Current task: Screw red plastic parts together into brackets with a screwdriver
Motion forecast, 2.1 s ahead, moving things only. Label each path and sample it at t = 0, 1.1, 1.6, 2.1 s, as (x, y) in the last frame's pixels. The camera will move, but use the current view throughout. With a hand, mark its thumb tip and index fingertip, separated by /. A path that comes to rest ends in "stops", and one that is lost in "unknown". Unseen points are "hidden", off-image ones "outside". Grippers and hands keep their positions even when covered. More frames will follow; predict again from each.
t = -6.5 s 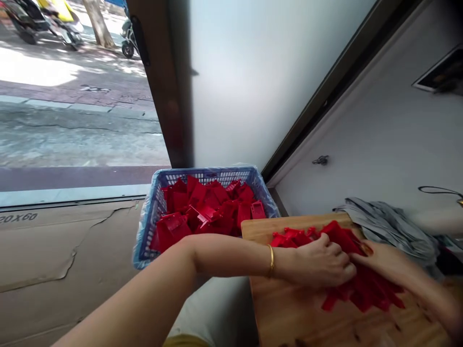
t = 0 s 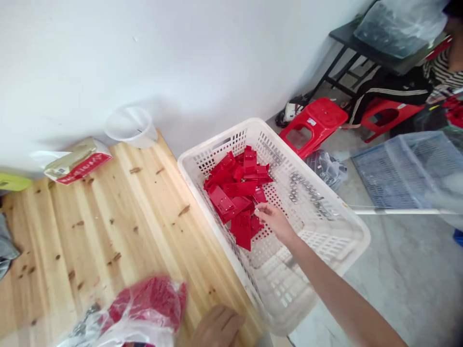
left hand: (236, 327)/(244, 326) (119, 140)/(124, 141) (127, 135)/(125, 132) (224, 232)/(221, 224)
right hand: (254, 210)/(254, 210) (234, 261)/(227, 245) (302, 253)/(295, 242) (309, 185)/(317, 181)

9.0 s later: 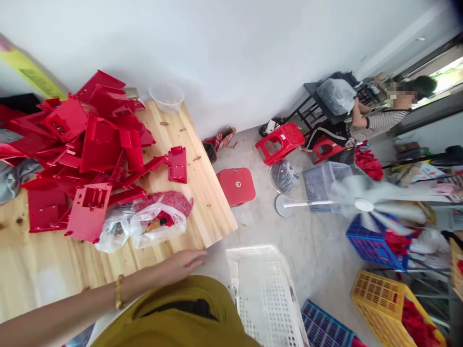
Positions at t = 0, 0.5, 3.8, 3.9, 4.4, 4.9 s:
orange-handled screwdriver: (156, 223) (156, 223) (155, 227) (156, 226) (174, 209) (186, 230)
clear bag of small red pieces: (161, 218) (161, 218) (161, 218) (164, 216) (165, 221) (170, 214)
left hand: (204, 261)/(210, 256) (172, 266)/(179, 260) (99, 281)/(107, 269) (124, 256)/(132, 249) (145, 239)/(152, 231) (159, 226)/(165, 226)

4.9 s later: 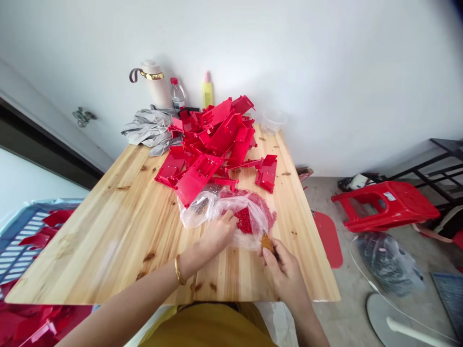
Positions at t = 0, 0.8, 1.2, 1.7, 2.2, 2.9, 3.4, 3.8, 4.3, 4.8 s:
orange-handled screwdriver: (268, 245) (228, 241) (224, 244) (226, 238) (226, 235) (224, 235) (218, 229) (222, 232) (222, 234) (222, 242)
left hand: (234, 224)/(239, 228) (206, 221)/(209, 219) (205, 228)/(210, 226) (207, 221)/(211, 220) (197, 217)/(203, 217) (200, 214)/(200, 216) (196, 216)/(200, 216) (206, 285)/(211, 249) (180, 267)/(185, 263) (184, 276)/(186, 279)
right hand: (265, 248)/(259, 244) (228, 248)/(221, 234) (226, 250)/(219, 241) (225, 243)/(221, 233) (225, 240)/(221, 231) (224, 240)/(219, 235) (217, 232)/(214, 230) (220, 235)/(217, 229) (219, 237)/(218, 232) (219, 248)/(217, 243)

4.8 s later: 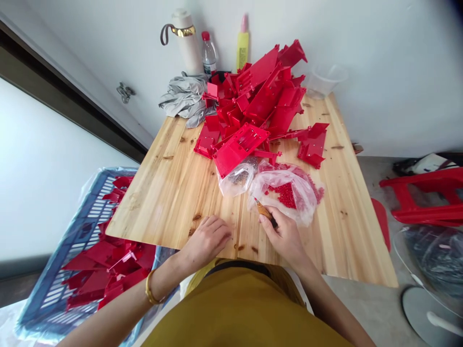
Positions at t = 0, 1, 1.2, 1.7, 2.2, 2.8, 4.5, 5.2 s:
orange-handled screwdriver: (264, 211) (257, 215) (251, 221) (244, 223) (243, 220) (240, 223) (249, 194) (244, 194)
flat red plastic plate: (241, 148) (241, 148) (241, 148) (241, 148) (241, 148) (241, 148) (213, 175) (226, 188)
left hand: (228, 236)/(230, 239) (232, 210)/(232, 215) (231, 210)/(233, 214) (229, 209)/(229, 214) (229, 214)/(227, 215) (226, 217)/(223, 214) (203, 165)/(219, 164) (226, 196)/(230, 193)
right hand: (262, 216)/(258, 212) (256, 220)/(251, 215) (251, 225)/(245, 218) (247, 228)/(240, 220) (245, 226)/(239, 218) (242, 228)/(235, 219) (250, 199)/(242, 192) (250, 200)/(243, 195)

